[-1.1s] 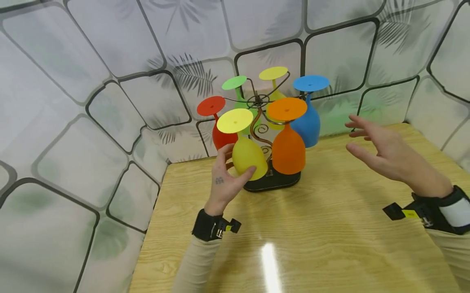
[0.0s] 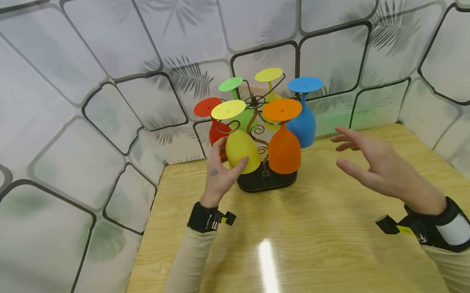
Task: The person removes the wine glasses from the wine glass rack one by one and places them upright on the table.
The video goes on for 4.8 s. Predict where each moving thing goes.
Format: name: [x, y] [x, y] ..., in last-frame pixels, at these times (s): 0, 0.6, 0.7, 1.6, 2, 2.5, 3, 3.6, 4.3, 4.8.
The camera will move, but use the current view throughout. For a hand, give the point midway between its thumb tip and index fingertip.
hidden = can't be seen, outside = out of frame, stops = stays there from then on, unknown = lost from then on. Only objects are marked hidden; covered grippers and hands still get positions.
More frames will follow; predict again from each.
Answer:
yellow plastic wine glass: [239, 143] [249, 150] [249, 151] [258, 184] [268, 195] [271, 205] [274, 205] [268, 200] [270, 207] [270, 209]
left hand: [239, 147] [246, 153] [247, 155] [253, 182] [263, 192] [251, 192] [257, 205] [260, 197] stops
right hand: [335, 146] [314, 171] [307, 174] [267, 194] [269, 197] [271, 208] [274, 202] [269, 203] [270, 206] [268, 208]

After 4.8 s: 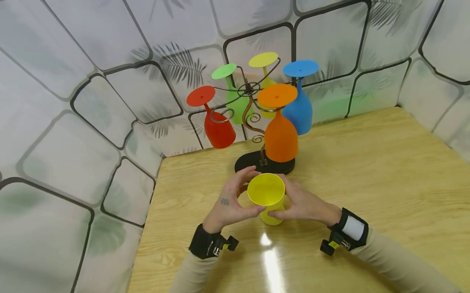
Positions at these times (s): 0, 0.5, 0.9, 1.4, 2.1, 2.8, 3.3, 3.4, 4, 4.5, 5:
orange plastic wine glass: [281, 129] [281, 129] [281, 129] [281, 129] [280, 129] [280, 133] [273, 129] [273, 127] [280, 123] [282, 129] [290, 138]
left hand: [260, 188] [260, 188] [260, 186] [252, 157] [266, 141] [265, 146] [262, 143] [262, 142] [273, 136] [275, 139] [280, 144]
right hand: [267, 196] [266, 197] [273, 193] [303, 159] [285, 134] [285, 139] [278, 133] [278, 131] [287, 125] [299, 129] [293, 148]

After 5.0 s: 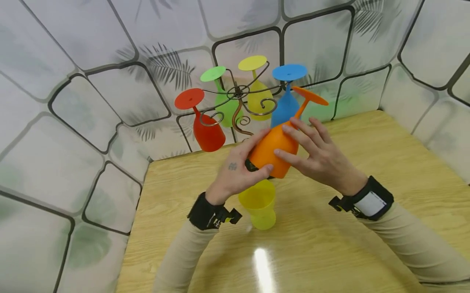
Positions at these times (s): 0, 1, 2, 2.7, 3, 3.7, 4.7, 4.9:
orange plastic wine glass: [281, 142] [288, 159] [288, 181] [287, 186] stops
left hand: [271, 147] [274, 162] [273, 178] [270, 178] [265, 170] [262, 139] [269, 129] [269, 129]
right hand: [283, 151] [295, 160] [291, 180] [288, 187] [296, 184] [300, 111] [285, 109] [283, 109]

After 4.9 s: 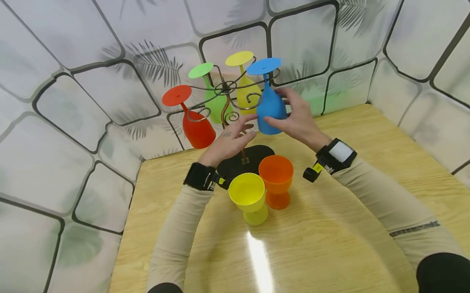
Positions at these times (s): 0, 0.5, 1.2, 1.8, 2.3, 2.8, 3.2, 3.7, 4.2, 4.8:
blue plastic wine glass: [270, 103] [264, 102] [269, 102] [279, 115] [287, 129] [295, 142] [295, 152] [295, 159] [295, 159] [293, 154]
left hand: [257, 124] [254, 120] [264, 115] [267, 122] [257, 131] [237, 141] [193, 130] stops
right hand: [270, 104] [266, 100] [277, 99] [281, 130] [294, 136] [303, 142] [303, 152] [304, 158] [304, 156] [307, 147]

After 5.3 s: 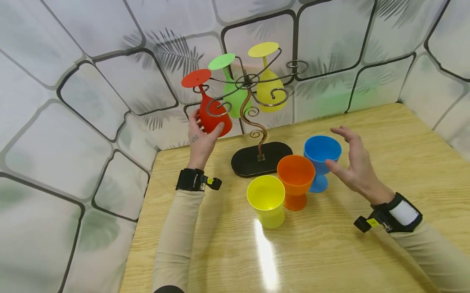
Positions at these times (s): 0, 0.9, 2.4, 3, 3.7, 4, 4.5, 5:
red plastic wine glass: [211, 109] [219, 115] [217, 137] [233, 143] [263, 161] [272, 163] [288, 170] [299, 176]
left hand: [212, 116] [220, 121] [218, 142] [231, 145] [256, 159] [257, 162] [268, 168] [285, 185]
right hand: [328, 145] [326, 147] [254, 164] [253, 162] [263, 167] [272, 165] [289, 169] [307, 174]

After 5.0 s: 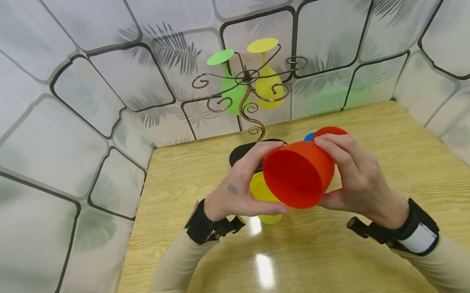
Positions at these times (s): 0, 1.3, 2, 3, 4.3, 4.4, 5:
red plastic wine glass: [302, 170] [321, 189] [306, 198] [303, 204] stops
left hand: [287, 180] [306, 188] [296, 193] [296, 199] [253, 135] [253, 134] [256, 127]
right hand: [310, 168] [321, 192] [305, 198] [301, 204] [303, 116] [303, 115] [288, 93]

